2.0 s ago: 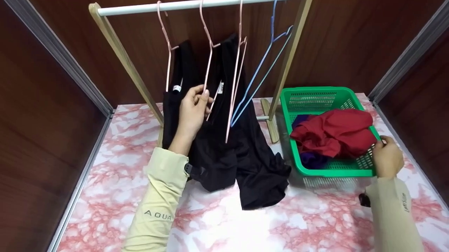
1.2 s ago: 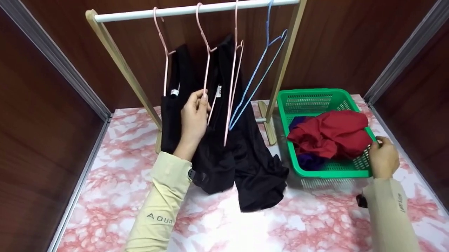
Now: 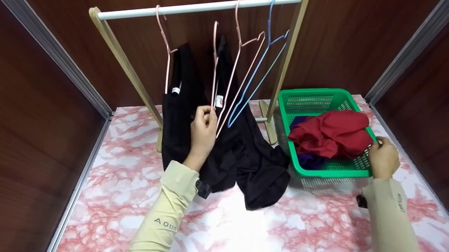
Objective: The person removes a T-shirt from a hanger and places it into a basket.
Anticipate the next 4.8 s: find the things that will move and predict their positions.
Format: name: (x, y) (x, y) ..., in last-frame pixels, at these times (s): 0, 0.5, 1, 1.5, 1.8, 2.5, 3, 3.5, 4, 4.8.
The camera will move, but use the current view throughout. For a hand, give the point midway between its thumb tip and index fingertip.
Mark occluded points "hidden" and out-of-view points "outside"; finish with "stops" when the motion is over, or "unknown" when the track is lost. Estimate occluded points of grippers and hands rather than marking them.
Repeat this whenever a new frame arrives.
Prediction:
plain black T-shirt: (244, 150) (244, 152) (244, 155) (244, 156) (244, 157) (244, 159) (244, 161) (245, 162) (245, 162) (249, 162)
pink hanger: (215, 77) (213, 90) (212, 99) (213, 103) (214, 105) (213, 109) (215, 111) (222, 115) (233, 120) (239, 128)
left hand: (218, 108) (217, 119) (217, 119) (216, 126) (216, 130) (216, 128) (219, 129) (223, 136) (230, 144) (234, 151)
right hand: (381, 138) (380, 138) (380, 138) (380, 138) (382, 138) (319, 123) (263, 134) (241, 118) (239, 113) (250, 115)

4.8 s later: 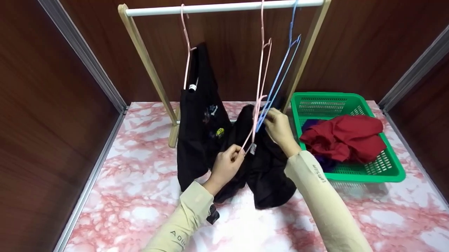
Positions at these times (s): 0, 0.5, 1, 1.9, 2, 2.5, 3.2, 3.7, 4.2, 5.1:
pink hanger: (253, 127) (252, 129) (252, 126) (250, 126) (249, 126) (246, 129) (242, 130) (238, 129) stops
left hand: (246, 150) (248, 139) (249, 132) (246, 131) (244, 131) (240, 135) (234, 135) (231, 137) (238, 139) (236, 135)
right hand: (263, 115) (265, 117) (265, 116) (266, 107) (270, 103) (289, 95) (307, 99) (305, 105) (291, 115) (247, 144)

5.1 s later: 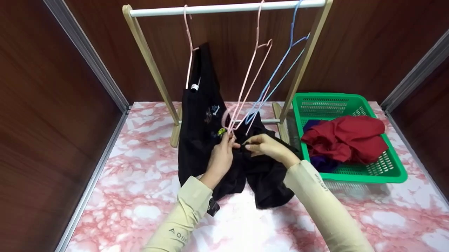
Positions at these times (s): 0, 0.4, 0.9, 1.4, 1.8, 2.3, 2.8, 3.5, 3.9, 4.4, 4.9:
pink hanger: (240, 127) (239, 127) (236, 125) (236, 125) (237, 125) (238, 121) (241, 118) (238, 108) (230, 118) (230, 108) (224, 105)
left hand: (237, 135) (236, 135) (231, 131) (234, 130) (237, 138) (235, 133) (237, 129) (236, 118) (238, 123) (234, 119) (231, 117)
right hand: (248, 144) (247, 143) (243, 157) (248, 160) (248, 159) (248, 160) (251, 168) (255, 180) (255, 179) (262, 181) (264, 153)

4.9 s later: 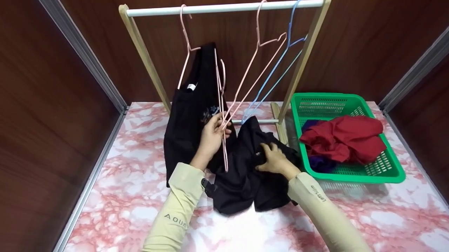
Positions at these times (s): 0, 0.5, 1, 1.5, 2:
plain black T-shirt: (253, 172) (255, 170) (268, 158) (327, 98) hidden
pink hanger: (222, 105) (219, 103) (216, 90) (213, 75) hidden
left hand: (230, 117) (226, 112) (219, 105) (213, 94) unknown
right hand: (262, 153) (268, 160) (286, 123) (358, 80) unknown

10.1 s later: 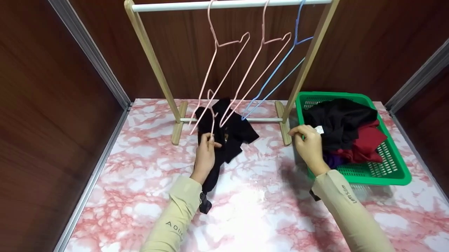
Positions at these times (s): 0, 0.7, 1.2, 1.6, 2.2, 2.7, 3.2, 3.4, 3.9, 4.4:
pink hanger: (213, 123) (224, 125) (225, 125) (226, 125) (232, 130) (238, 132) (241, 135) (242, 135) (237, 131) (232, 129)
left hand: (217, 134) (226, 136) (222, 137) (223, 140) (225, 145) (227, 148) (229, 151) (231, 151) (236, 136) (230, 133)
right hand: (297, 130) (288, 133) (273, 128) (260, 124) (251, 125) (251, 120) (248, 125) (253, 127) (258, 121) (269, 110)

